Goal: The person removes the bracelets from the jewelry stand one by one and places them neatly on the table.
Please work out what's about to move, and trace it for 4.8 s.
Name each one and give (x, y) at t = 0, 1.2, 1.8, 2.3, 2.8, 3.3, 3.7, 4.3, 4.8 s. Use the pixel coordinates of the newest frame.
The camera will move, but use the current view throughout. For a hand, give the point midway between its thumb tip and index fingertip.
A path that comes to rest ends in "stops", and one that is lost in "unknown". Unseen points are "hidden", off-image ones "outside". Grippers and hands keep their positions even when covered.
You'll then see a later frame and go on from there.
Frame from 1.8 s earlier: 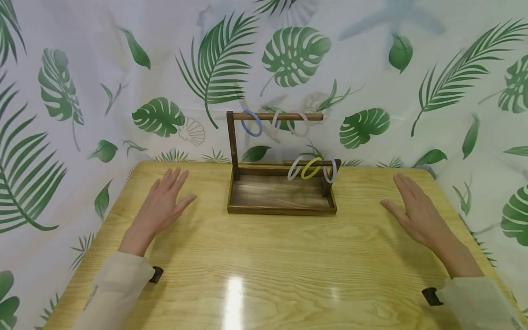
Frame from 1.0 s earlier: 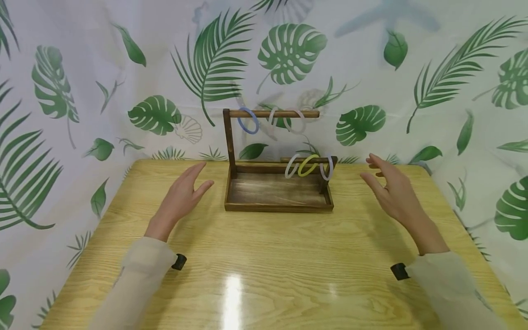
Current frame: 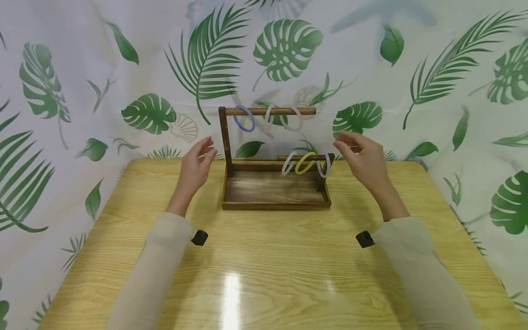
pale pink bangle bracelet: (292, 119) (292, 119) (293, 119) (293, 119) (299, 118) (307, 118) (312, 117) (328, 119) (359, 126)
left hand: (226, 145) (233, 120) (234, 119) stops
right hand: (338, 141) (312, 125) (303, 125) (304, 124) (309, 124) (317, 125) (323, 124) (338, 125) (365, 133)

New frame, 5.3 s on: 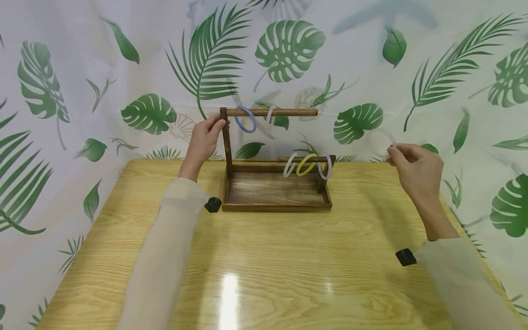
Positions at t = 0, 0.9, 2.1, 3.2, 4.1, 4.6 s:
pale pink bangle bracelet: (380, 145) (400, 173) (366, 202) (328, 232) (318, 244) (316, 246)
right hand: (387, 149) (406, 175) (376, 201) (339, 222) (329, 232) (328, 234)

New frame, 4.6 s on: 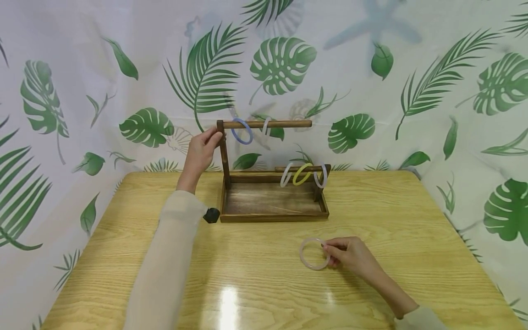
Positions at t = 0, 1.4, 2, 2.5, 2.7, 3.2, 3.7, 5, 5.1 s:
right hand: (326, 241) (324, 244) (320, 246) (319, 248) (319, 248) (322, 238) (326, 220) (315, 172) (312, 168)

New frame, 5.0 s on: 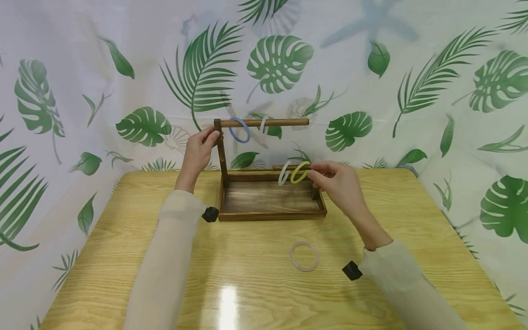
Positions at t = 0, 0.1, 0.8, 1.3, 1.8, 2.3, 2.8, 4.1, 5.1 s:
translucent white bangle bracelet: (262, 126) (262, 126) (262, 126) (262, 126) (262, 126) (262, 126) (266, 126) (298, 128) (321, 134)
right hand: (312, 170) (310, 167) (288, 146) (277, 141) (270, 139) (267, 138) (273, 138) (305, 134) (332, 133)

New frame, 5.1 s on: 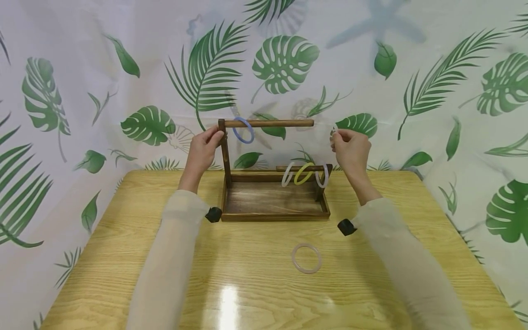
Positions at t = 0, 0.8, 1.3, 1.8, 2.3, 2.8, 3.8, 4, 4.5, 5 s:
translucent white bangle bracelet: (325, 135) (349, 157) (354, 174) (358, 190) (360, 203) (355, 221) (341, 251) (339, 255) (341, 259) (341, 261)
right hand: (336, 135) (359, 156) (364, 174) (368, 190) (371, 201) (366, 215) (352, 242) (350, 245) stops

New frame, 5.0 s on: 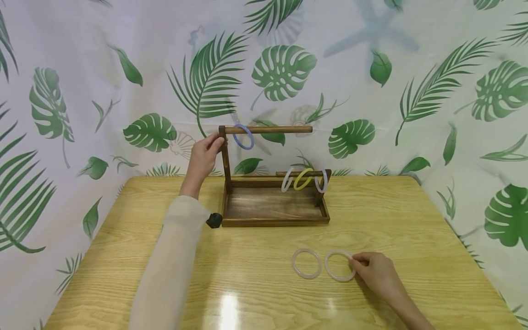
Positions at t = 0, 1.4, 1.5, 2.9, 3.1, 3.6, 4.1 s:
right hand: (350, 253) (351, 253) (351, 250) (348, 208) (345, 203) (338, 187) (319, 168)

